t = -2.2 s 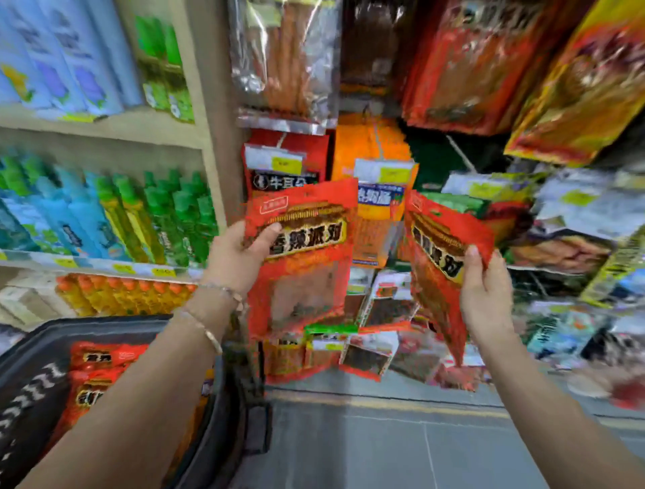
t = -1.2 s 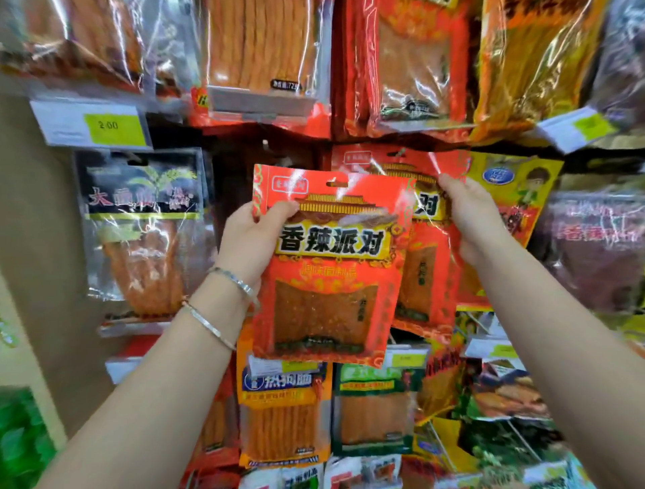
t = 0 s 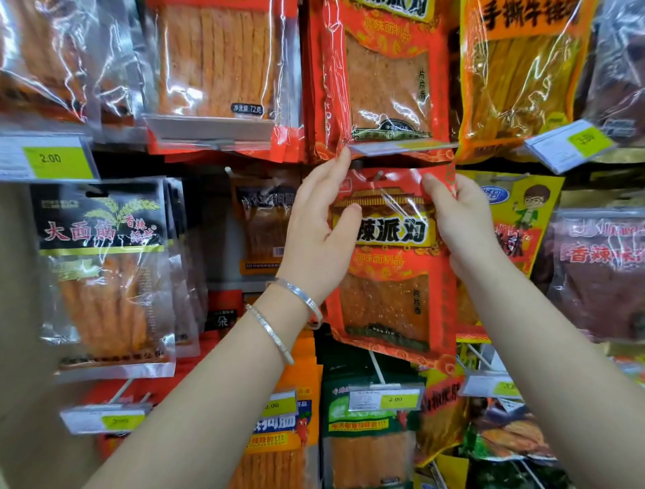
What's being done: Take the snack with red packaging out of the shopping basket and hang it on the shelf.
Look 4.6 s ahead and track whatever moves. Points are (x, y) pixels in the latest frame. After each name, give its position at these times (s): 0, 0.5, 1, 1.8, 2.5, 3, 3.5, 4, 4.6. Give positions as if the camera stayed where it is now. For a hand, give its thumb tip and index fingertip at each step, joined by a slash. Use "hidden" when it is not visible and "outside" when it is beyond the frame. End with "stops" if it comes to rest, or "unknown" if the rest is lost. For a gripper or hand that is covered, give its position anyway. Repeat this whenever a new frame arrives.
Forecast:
red snack packet: (388, 264) (363, 257) (341, 239) (305, 340) stops
left hand: (352, 203)/(347, 144) (333, 284)/(335, 241) (329, 292)/(331, 245) outside unknown
right hand: (426, 171)/(418, 190) (407, 274)/(409, 245) (370, 287)/(365, 249) outside unknown

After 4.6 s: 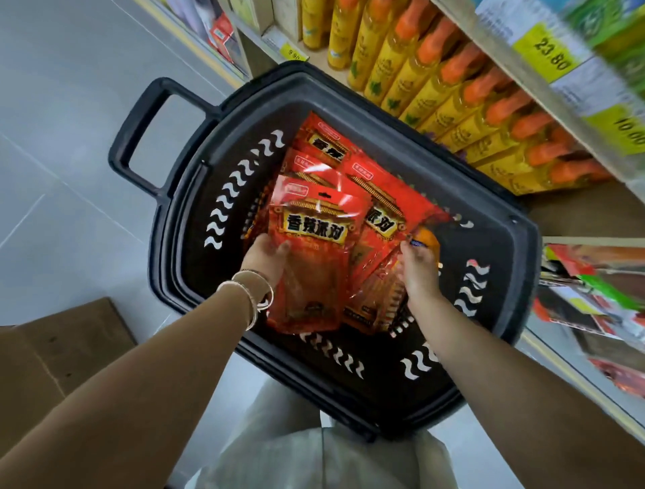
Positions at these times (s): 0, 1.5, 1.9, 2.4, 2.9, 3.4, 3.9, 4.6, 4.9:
red snack packet: (385, 227) outside hidden hidden hidden hidden hidden hidden hidden
red snack packet: (312, 254) outside hidden hidden hidden hidden hidden hidden hidden
left hand: (287, 240)/(281, 243) outside unknown
right hand: (402, 239)/(397, 249) outside unknown

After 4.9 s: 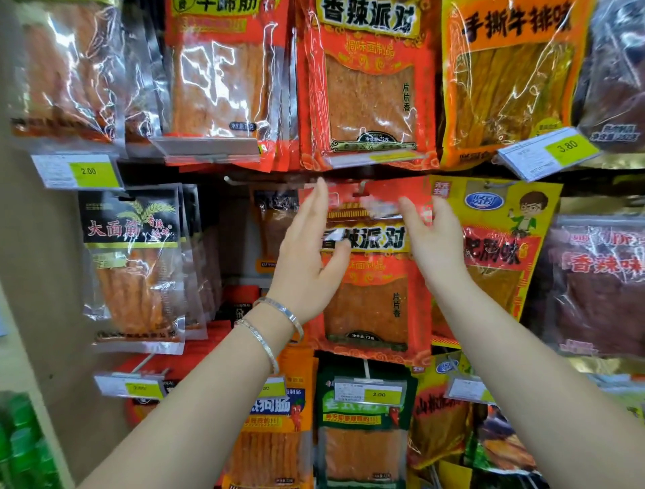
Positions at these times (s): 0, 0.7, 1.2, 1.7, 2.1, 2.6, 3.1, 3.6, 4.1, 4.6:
red snack packet: (371, 270) (348, 245) (335, 254) hidden hidden hidden hidden hidden hidden hidden
left hand: (346, 236)/(323, 177) (323, 303)/(327, 256) (312, 320)/(316, 290) outside unknown
right hand: (400, 198)/(401, 203) (371, 296)/(372, 253) (350, 326)/(356, 308) outside outside outside outside outside outside outside

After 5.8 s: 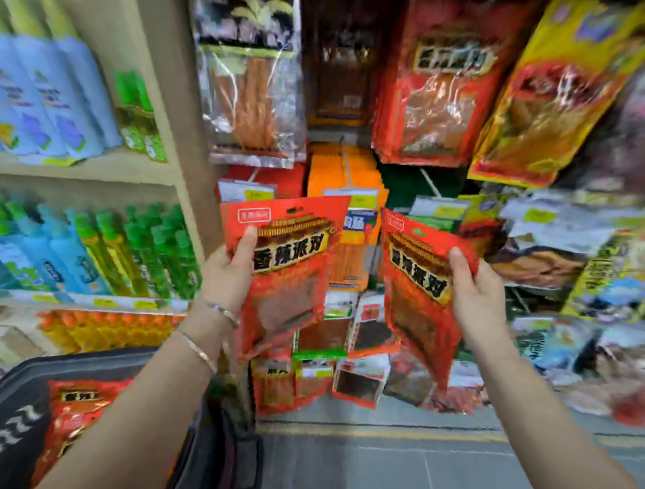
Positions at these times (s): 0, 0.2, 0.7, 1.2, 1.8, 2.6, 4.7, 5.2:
red snack packet: (425, 292) (481, 241) (492, 105) (483, 102) hidden hidden hidden hidden
red snack packet: (286, 272) (334, 228) (385, 128) (398, 120) (469, 102) (464, 92) hidden hidden
left hand: (252, 226)/(263, 241) (301, 170)/(306, 178) (356, 54)/(355, 71) (377, 47)/(384, 55) (432, 30)/outside (456, 36)/outside outside outside
right hand: (451, 248)/(438, 265) (537, 177)/(515, 195) outside/(544, 26) (514, 25)/(512, 37) (549, 1)/(531, 24) (519, 33)/(555, 17) outside (132, 464)/(134, 465)

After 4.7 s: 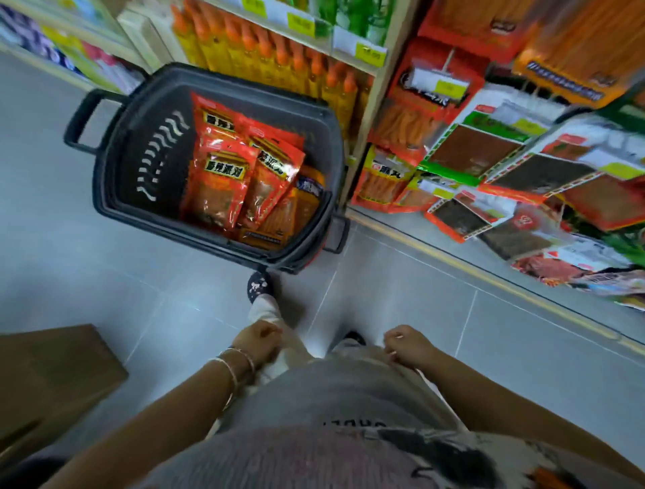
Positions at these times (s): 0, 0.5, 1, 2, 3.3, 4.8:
red snack packet: (270, 179) (270, 179) (273, 173) (265, 162) (372, 127) hidden
red snack packet: (222, 186) (222, 186) (222, 176) (219, 203) (258, 105) hidden
left hand: (279, 337)/(284, 337) (196, 207)/(204, 207) (214, 188)/(218, 192) (200, 188)/(196, 194) (250, 115)/(251, 130) unknown
right hand: (389, 346)/(395, 351) (281, 198)/(281, 200) (281, 179)/(288, 189) (284, 171)/(288, 175) (388, 161)/(378, 175) unknown

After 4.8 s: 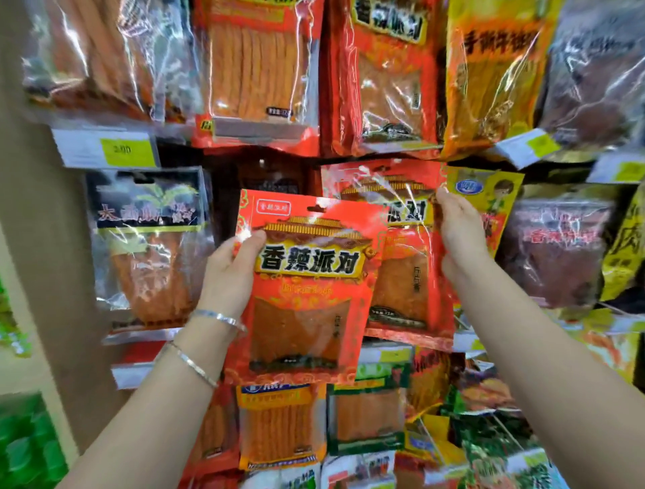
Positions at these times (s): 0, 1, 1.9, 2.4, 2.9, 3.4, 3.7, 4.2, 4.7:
red snack packet: (305, 286) (392, 249) (369, 239) (352, 225) (357, 251) hidden hidden hidden hidden
left hand: (263, 230)/(272, 233) (351, 204)/(348, 155) (343, 293)/(349, 253) (338, 292)/(344, 252) (323, 389)/(331, 378) unknown
right hand: (434, 189)/(425, 199) (430, 172)/(419, 183) (389, 294)/(396, 258) (371, 275)/(378, 238) (394, 389)/(390, 375) outside outside outside outside

